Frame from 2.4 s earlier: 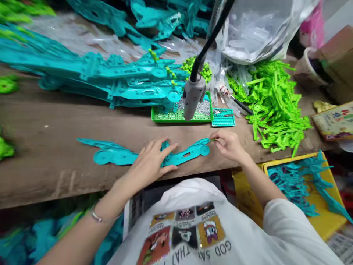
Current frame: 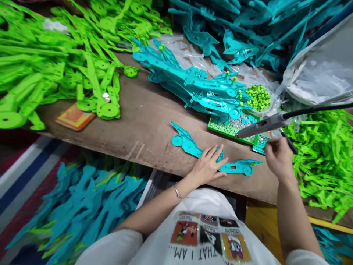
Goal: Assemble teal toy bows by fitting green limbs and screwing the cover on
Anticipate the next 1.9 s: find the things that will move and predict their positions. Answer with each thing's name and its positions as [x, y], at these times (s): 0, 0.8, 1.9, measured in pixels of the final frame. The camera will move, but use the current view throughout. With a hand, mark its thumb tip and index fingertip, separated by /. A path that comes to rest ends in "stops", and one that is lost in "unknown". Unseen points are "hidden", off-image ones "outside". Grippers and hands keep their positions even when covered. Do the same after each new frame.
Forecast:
teal bow cover: [217, 162] [217, 162] [167, 160]
small green peg: [251, 166] [251, 166] [212, 170]
small green peg: [269, 144] [183, 134] hidden
left hand: [225, 174]/[228, 158] [225, 171]/[227, 154] [170, 168]/[177, 150]
right hand: [267, 144]/[266, 141] [185, 136]/[182, 136] [314, 173]/[348, 182]

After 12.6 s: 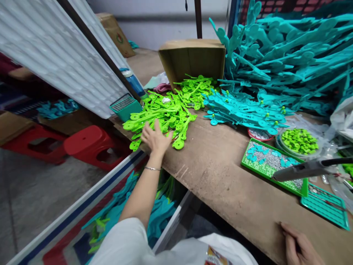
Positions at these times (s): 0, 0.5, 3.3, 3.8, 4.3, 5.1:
teal bow half with battery slot: hidden hidden hidden hidden outside [328, 232]
left hand: [174, 133]/[158, 123] [158, 134]/[151, 130] unknown

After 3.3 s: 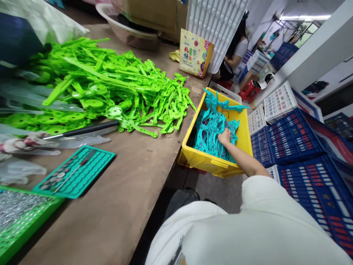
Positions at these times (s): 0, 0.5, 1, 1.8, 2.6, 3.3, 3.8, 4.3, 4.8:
teal bow half with battery slot: hidden [224, 100] [84, 195] [61, 246] outside outside outside outside outside
silver button battery: hidden hidden hidden hidden hidden [73, 165] [49, 225] [67, 244] [66, 247]
right hand: [221, 134]/[225, 129] [220, 118]/[225, 104] [117, 220]/[69, 219] [102, 190]/[14, 211] [78, 158]/[65, 163] [75, 163]/[75, 166] [51, 221]/[44, 223] [70, 247]/[64, 255] [62, 184]/[44, 185]

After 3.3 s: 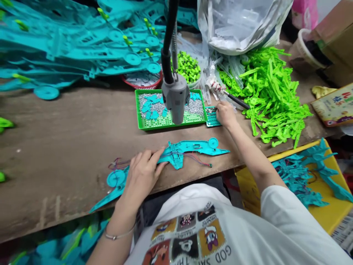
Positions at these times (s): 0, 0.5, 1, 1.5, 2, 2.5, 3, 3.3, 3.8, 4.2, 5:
teal bow half with battery slot: [173, 152] [175, 152] [175, 155] [173, 155] [175, 154] [176, 154] [177, 154] [175, 152] [168, 146] stops
thin red and blue LED wire harness: [176, 153] [179, 151] [178, 152] [177, 151] [179, 152] [179, 153] [179, 153] [179, 151] [182, 146] [186, 149] [185, 150]
silver button battery: [216, 109] [205, 127] [197, 141] [195, 141] [196, 142] hidden hidden hidden hidden hidden hidden
silver button battery: hidden hidden hidden hidden [214, 114] [198, 140] [196, 144] [194, 142] [192, 138] stops
left hand: [165, 162]/[164, 148] [166, 163]/[164, 149] [167, 165]/[164, 152] [166, 164]/[162, 152] [167, 164]/[164, 152] [167, 165]/[164, 152] [169, 165]/[166, 153] [166, 162]/[165, 149] [162, 158]/[157, 142] [192, 167]/[194, 162] [191, 164]/[194, 166]
right hand: [219, 109]/[214, 109] [207, 127]/[204, 125] [197, 143]/[193, 143] [212, 114]/[209, 108] [213, 117]/[212, 115] [199, 141]/[199, 140] [199, 142]/[195, 144] [200, 148]/[193, 137] [207, 160]/[204, 157] [197, 163]/[195, 161] [193, 170]/[193, 164]

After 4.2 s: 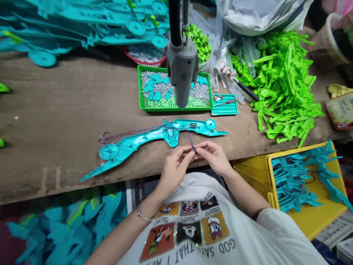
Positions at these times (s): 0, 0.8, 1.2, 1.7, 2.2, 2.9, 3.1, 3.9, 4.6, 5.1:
thin red and blue LED wire harness: [188, 135] [187, 136] [187, 135] [144, 131] [152, 124] [210, 130] [206, 138] [189, 134] [176, 147] [178, 140]
left hand: [192, 154]/[194, 150] [191, 150]/[195, 153] [192, 151]/[196, 151] [101, 134]/[99, 135] [142, 149]/[125, 132] [151, 142]/[154, 138] [143, 145]/[148, 138] [166, 149]/[163, 137] [163, 153]/[167, 150] [163, 144]/[165, 147]
right hand: [198, 150]/[196, 149] [193, 157]/[194, 151] [195, 154]/[194, 149] [199, 142]/[195, 139] [158, 127]/[149, 93] [287, 115]/[287, 109] [276, 121]/[279, 122] [200, 155]/[207, 119] [180, 153]/[172, 147] [180, 145]/[172, 141]

